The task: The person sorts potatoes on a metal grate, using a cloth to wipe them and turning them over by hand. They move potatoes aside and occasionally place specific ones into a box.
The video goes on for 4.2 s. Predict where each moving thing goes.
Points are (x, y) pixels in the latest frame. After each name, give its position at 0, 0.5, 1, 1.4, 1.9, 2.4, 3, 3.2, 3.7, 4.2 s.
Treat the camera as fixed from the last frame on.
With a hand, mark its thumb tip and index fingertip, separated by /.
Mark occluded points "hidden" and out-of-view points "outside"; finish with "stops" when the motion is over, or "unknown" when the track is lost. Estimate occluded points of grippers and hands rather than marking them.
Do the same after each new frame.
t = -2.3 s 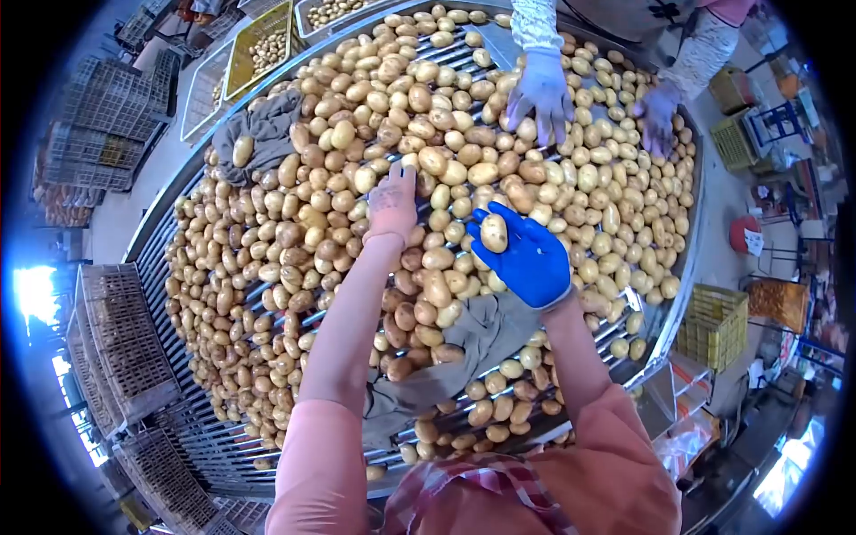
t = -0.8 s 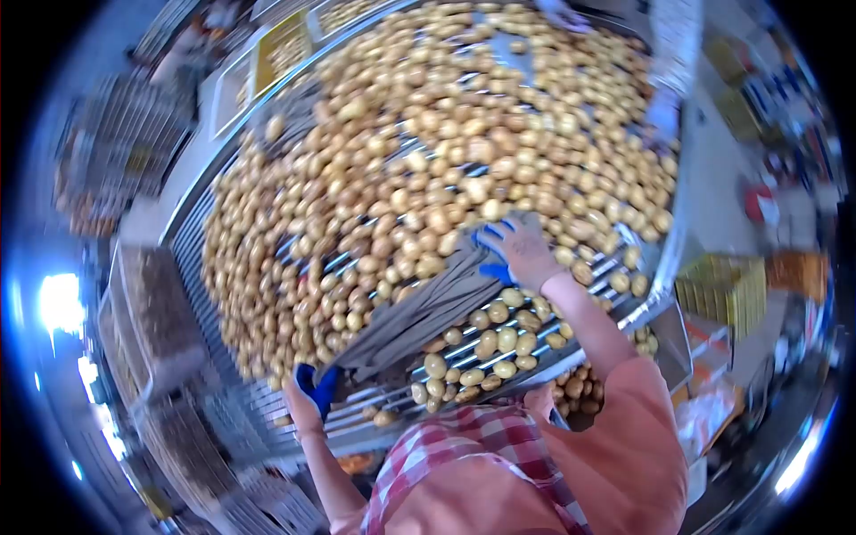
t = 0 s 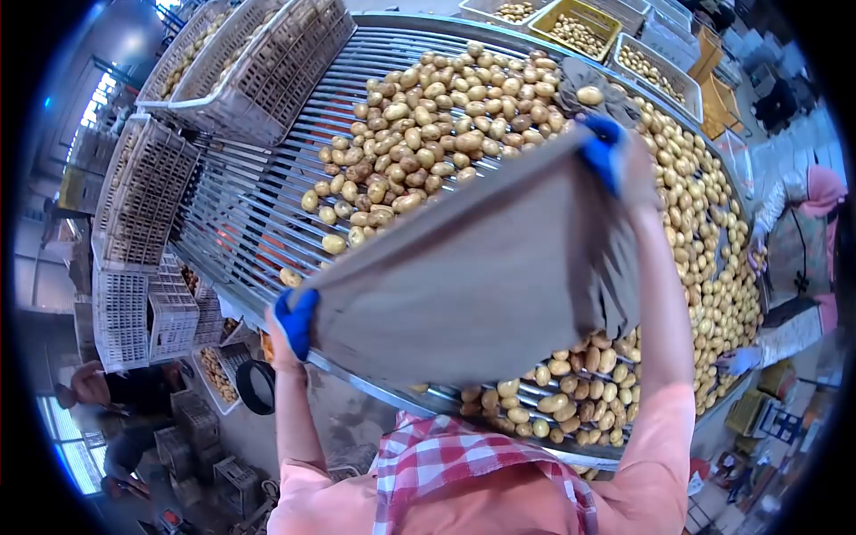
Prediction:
large gray cloth: (461, 281) (421, 174) (519, 261) (603, 305) (589, 303) (586, 305) (597, 300) (588, 275) (585, 277) (588, 325)
small yellow potato: hidden hidden hidden hidden (661, 201) (628, 479) hidden hidden hidden hidden
left hand: (310, 292)/(310, 298) (334, 198)/(320, 185) (503, 277)/(499, 257) (564, 322)/(584, 282) (567, 318)/(583, 281) (563, 309)/(575, 272) (514, 363)/(527, 316) (510, 326)/(519, 298) (557, 325)/(549, 294) (519, 368)/(544, 340)
right hand: (581, 140)/(584, 123) (333, 159)/(334, 151) (528, 237)/(532, 229) (636, 311)/(646, 285) (660, 211)/(664, 193) (627, 474)/(632, 470) (623, 360)/(642, 339) (603, 282)/(610, 258) (621, 269)/(614, 250) (588, 387)/(612, 375)

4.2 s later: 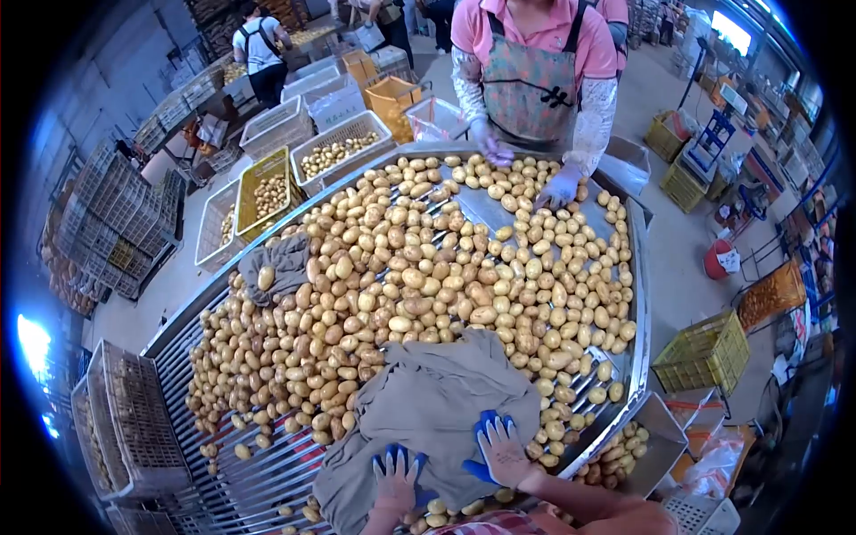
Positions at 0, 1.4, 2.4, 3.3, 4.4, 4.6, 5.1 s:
large gray cloth: (431, 412) (436, 377) (408, 390) (454, 443) (427, 456) stops
left hand: (425, 486)/(415, 456) (409, 412)/(417, 390) (430, 402)/(432, 369) (382, 466)/(356, 443) (294, 509)/(278, 503) (287, 438)/(264, 426) (308, 422)/(299, 415)
right hand: (472, 453)/(484, 422) (466, 379)/(463, 355) (451, 327)/(449, 314) (476, 404)/(475, 387) (402, 381)/(398, 361) (321, 390)/(309, 379) (373, 435)/(366, 422)

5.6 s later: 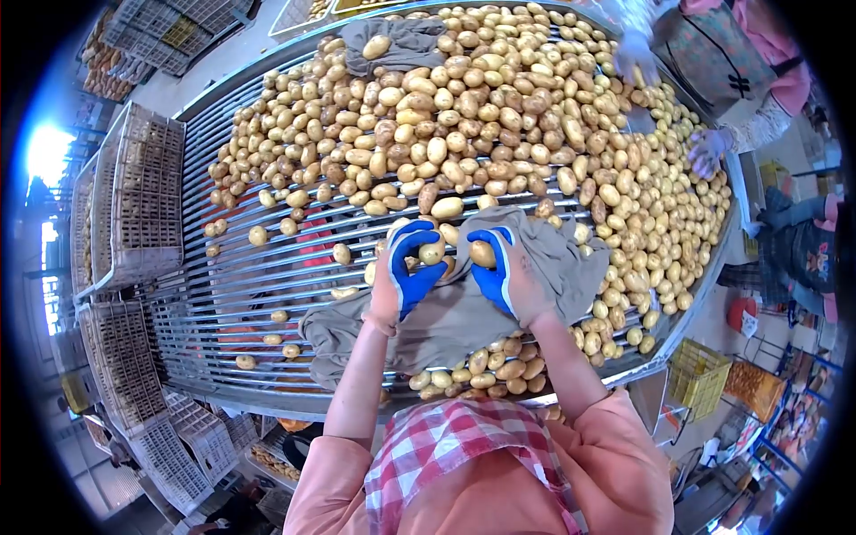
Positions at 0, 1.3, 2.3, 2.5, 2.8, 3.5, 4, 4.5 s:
large gray cloth: (457, 310) (472, 283) (471, 245) (464, 257) (447, 268) (449, 272) (450, 267) (474, 285)
oblong tan potato: (483, 253) (577, 365) hidden hidden hidden hidden hidden hidden
pale yellow potato: (431, 251) (571, 348) hidden hidden hidden hidden hidden hidden
left hand: (442, 269)/(436, 238) (407, 316)/(399, 292) (389, 330)/(375, 295) (386, 373)/(365, 335) (394, 349)/(373, 307) (353, 366)/(374, 341) (448, 308)/(461, 280) (447, 358)/(479, 342)
right hand: (480, 264)/(481, 237) (589, 357)/(573, 339) (657, 512)/(653, 511) (612, 427)/(625, 416) (474, 275)/(490, 246) (536, 340)/(542, 326) (491, 258)/(516, 218) (557, 337)/(576, 314)

